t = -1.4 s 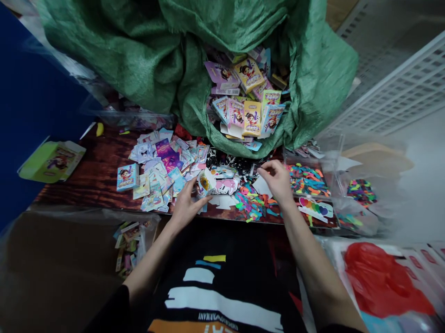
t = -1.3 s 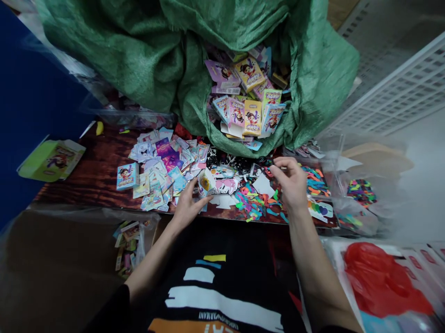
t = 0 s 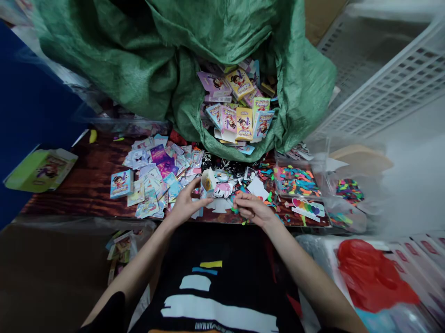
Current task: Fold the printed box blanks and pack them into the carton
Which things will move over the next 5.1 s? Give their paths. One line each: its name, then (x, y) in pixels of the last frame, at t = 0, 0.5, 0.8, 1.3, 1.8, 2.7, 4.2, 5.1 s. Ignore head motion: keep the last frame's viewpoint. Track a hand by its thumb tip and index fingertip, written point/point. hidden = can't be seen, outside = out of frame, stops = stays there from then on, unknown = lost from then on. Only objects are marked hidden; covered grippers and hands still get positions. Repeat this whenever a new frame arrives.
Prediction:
light blue cartoon box: (207, 183) (231, 143) (231, 122) (221, 113) (204, 124) (216, 194) (209, 195) (207, 187)
black cord bracelet: (240, 197) hidden hidden hidden hidden hidden (263, 197) (232, 187)
blue bead bracelet: hidden hidden hidden hidden hidden (230, 165) (244, 178) hidden
green woven sack of boxes: (195, 60) (195, 60) (203, 42) (195, 45) (196, 51) (199, 64) stops
left hand: (213, 198)/(207, 178) (234, 154)/(235, 141) (234, 133)/(231, 118) (224, 123)/(223, 112) (208, 134)/(208, 121) (216, 219)/(222, 181) (208, 205)/(208, 181) (209, 199)/(205, 178)
right hand: (236, 201)/(236, 203) (247, 191)/(246, 196) (230, 181)/(225, 179) (237, 168)/(234, 168) (210, 147)/(209, 148) (227, 166)/(232, 169) (243, 170)/(242, 168) (218, 169)/(216, 173)

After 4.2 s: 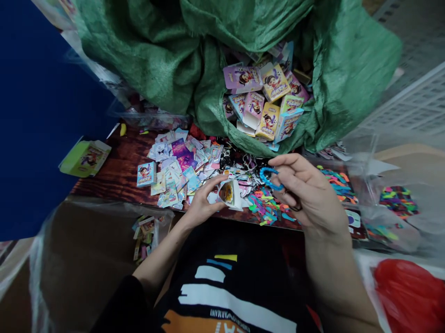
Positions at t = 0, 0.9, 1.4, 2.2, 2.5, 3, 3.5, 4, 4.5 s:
light blue cartoon box: (227, 192) (224, 184) (225, 184) (222, 184) (220, 184) (220, 178) (231, 181) (238, 192) (245, 205)
black cord bracelet: (295, 203) (254, 187) (242, 182) hidden hidden hidden hidden hidden hidden
left hand: (226, 203)/(227, 178) (227, 196)/(223, 174) (225, 197)/(222, 174) (228, 194)/(222, 173) (227, 193)/(221, 173) (227, 189)/(219, 169) (233, 192)/(227, 172) (240, 195)/(232, 176) (240, 207)/(242, 189)
right hand: (272, 171)/(269, 168) (241, 167)/(237, 170) (237, 184)/(236, 187) (231, 178)/(213, 167) (230, 175)/(220, 177) (237, 179)/(234, 180) (247, 180)/(245, 185) (250, 185)/(246, 181) (253, 190)/(250, 190)

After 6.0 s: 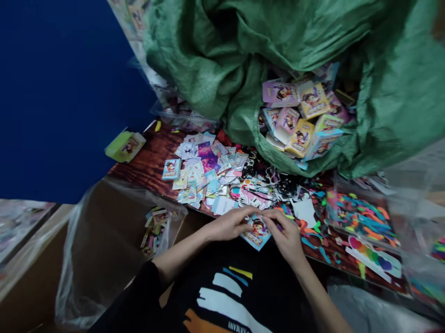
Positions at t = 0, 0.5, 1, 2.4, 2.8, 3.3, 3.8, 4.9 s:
light blue cartoon box: (257, 232) (168, 167) stops
light blue cartoon box: (323, 145) (323, 145) (329, 139) (219, 170) (210, 173) (204, 180) (209, 184) (213, 208)
left hand: (254, 229)/(264, 213) (167, 167)/(158, 155) (195, 169)/(180, 150) (225, 187)/(213, 171) (216, 188)/(207, 174) (212, 196)/(207, 183) (214, 201)/(211, 186) (220, 220)/(216, 207)
right hand: (264, 217)/(260, 217) (260, 216)/(256, 219) (318, 142)/(342, 125) (261, 191)/(261, 195) (274, 189)/(275, 193) (272, 191)/(267, 192) (258, 203)/(262, 194) (288, 197)/(283, 201)

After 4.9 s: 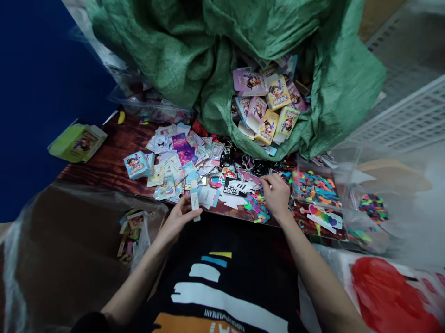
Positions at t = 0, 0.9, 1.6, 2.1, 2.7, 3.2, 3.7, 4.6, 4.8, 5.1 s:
light blue cartoon box: (195, 199) (193, 197) (210, 185) (223, 182) (228, 182) (234, 182) (233, 181) (251, 176) (254, 174) (244, 176)
pink printed card: hidden (212, 199) (230, 180) (242, 180) (257, 175) (258, 179) (251, 178) (260, 174) (260, 174) (250, 175)
left hand: (203, 208)/(198, 197) (201, 206)/(199, 196) (218, 193)/(216, 184) (228, 196)/(227, 182) (235, 197)/(229, 177) (225, 191)/(232, 171) (228, 190)/(231, 169) (239, 184)/(249, 165) (241, 182)/(250, 161) (241, 186)/(241, 166)
right hand: (263, 178)/(259, 182) (218, 199)/(219, 194) (235, 180)/(234, 184) (242, 183)/(248, 187) (264, 172)/(262, 175) (262, 173)/(261, 178) (257, 173)/(253, 173) (257, 177)/(254, 183) (273, 176)/(271, 181) (279, 194)/(278, 198)

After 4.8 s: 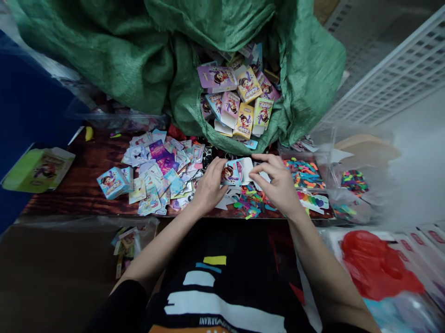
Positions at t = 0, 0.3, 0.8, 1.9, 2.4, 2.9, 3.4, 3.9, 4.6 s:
light blue cartoon box: (234, 172) (225, 176) (218, 179) (226, 182) (221, 180) (206, 185) (199, 189) (196, 187) (199, 194)
pink printed card: (240, 171) (231, 174) (222, 174) hidden hidden (210, 183) (203, 186) (199, 185) (203, 193)
small neon plastic trinket: hidden (265, 190) (261, 190) (239, 172) hidden hidden hidden hidden hidden
left hand: (223, 182)/(228, 160) (224, 187)/(221, 166) (219, 190)/(214, 170) (222, 195)/(220, 175) (217, 192)/(214, 172) (205, 195)/(200, 176) (204, 198)/(194, 180) (199, 200)/(190, 179) (201, 202)/(196, 181)
right hand: (251, 173)/(249, 178) (262, 188)/(262, 192) (259, 188)/(260, 191) (236, 171)/(235, 172) (239, 177)/(233, 178) (235, 177)/(229, 180) (239, 166)/(235, 167) (228, 162)/(225, 163) (254, 155)/(259, 161)

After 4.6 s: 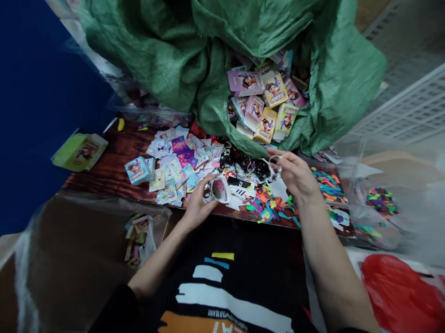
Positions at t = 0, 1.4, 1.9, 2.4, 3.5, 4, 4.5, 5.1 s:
light blue cartoon box: (216, 191) (224, 190) (225, 189) (225, 193) (227, 164) (213, 179) (214, 188) (213, 186)
pink printed card: (220, 190) (227, 189) (228, 188) (228, 191) hidden (216, 175) (218, 185) (216, 183)
left hand: (217, 198)/(215, 177) (228, 204)/(220, 182) (230, 203)/(222, 181) (227, 206)/(221, 184) (230, 176)/(224, 161) (214, 195)/(212, 175) (214, 204)/(211, 181) (216, 202)/(209, 180)
right hand: (278, 159)/(281, 165) (264, 179)/(258, 175) (285, 173)/(278, 171) (241, 165)/(233, 158) unknown

